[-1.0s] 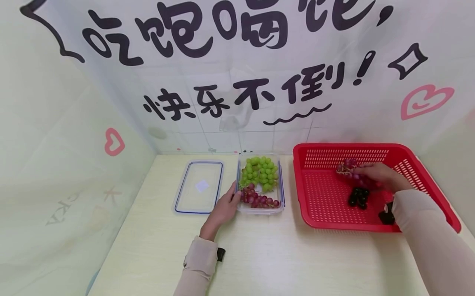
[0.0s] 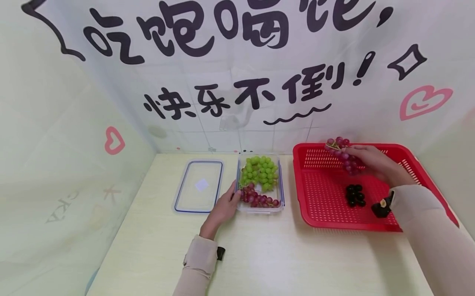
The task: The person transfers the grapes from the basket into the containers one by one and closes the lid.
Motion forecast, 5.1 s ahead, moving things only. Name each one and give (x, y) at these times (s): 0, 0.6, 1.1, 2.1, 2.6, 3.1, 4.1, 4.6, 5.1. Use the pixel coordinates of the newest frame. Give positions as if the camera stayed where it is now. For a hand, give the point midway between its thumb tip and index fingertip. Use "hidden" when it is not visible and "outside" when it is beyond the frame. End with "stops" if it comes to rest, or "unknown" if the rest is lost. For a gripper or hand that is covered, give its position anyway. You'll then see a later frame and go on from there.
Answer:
red grape bunch: (343, 154) (315, 149) (294, 155) (264, 172) (260, 181) stops
right hand: (333, 152) (306, 146) (286, 154) (256, 169) (253, 177) (255, 179) (291, 153) (325, 159) (341, 172)

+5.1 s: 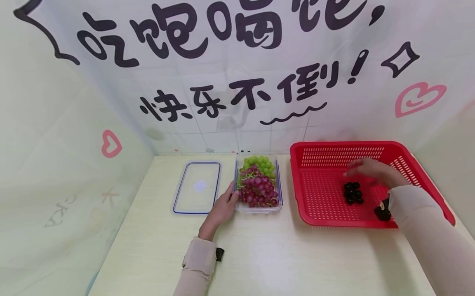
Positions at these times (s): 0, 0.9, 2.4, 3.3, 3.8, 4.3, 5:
black grape bunch: (353, 193) (349, 194) (317, 158) (270, 173) (269, 175) stops
right hand: (338, 171) (336, 186) (311, 149) (263, 163) (262, 168) (258, 171) (258, 173)

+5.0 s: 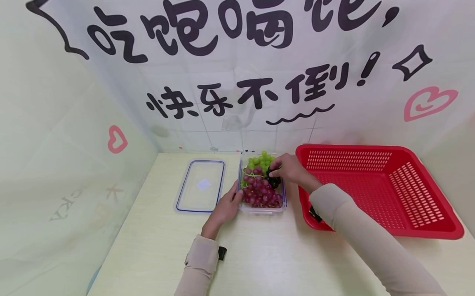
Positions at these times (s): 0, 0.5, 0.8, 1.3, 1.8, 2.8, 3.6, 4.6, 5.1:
clear lid with blue rim: (201, 186) (201, 186) (201, 186) (201, 186) (201, 186) (201, 186) (200, 187) (196, 185) (196, 177)
left hand: (233, 184) (233, 184) (233, 184) (232, 184) (214, 177) (163, 171) (165, 176) (160, 176) (164, 171)
right hand: (263, 173) (263, 173) (264, 173) (264, 172) (256, 161) (210, 176) (212, 180) (207, 181) (210, 173)

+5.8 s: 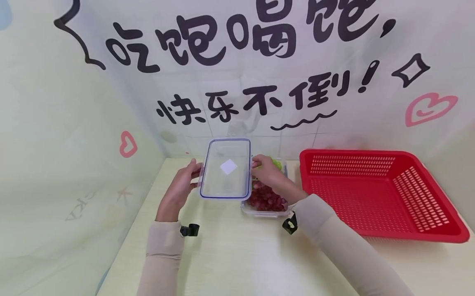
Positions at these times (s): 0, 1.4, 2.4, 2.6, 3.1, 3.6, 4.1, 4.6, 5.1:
clear lid with blue rim: (226, 169) (260, 139) (263, 158) (263, 162) (268, 172) (266, 179) (266, 181) stops
left hand: (196, 162) (226, 145) (231, 154) (233, 157) (237, 168) (240, 174) (241, 171) (241, 174) (242, 175)
right hand: (244, 164) (280, 143) (282, 157) (282, 160) (277, 165) (275, 170) (275, 175) (273, 180) (277, 175)

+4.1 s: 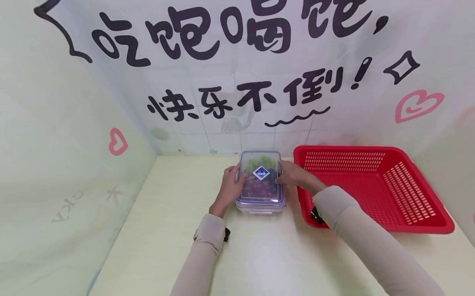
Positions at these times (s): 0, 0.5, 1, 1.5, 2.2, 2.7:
right hand: (269, 172) (267, 177) (272, 171) (273, 173) (274, 172) (278, 175)

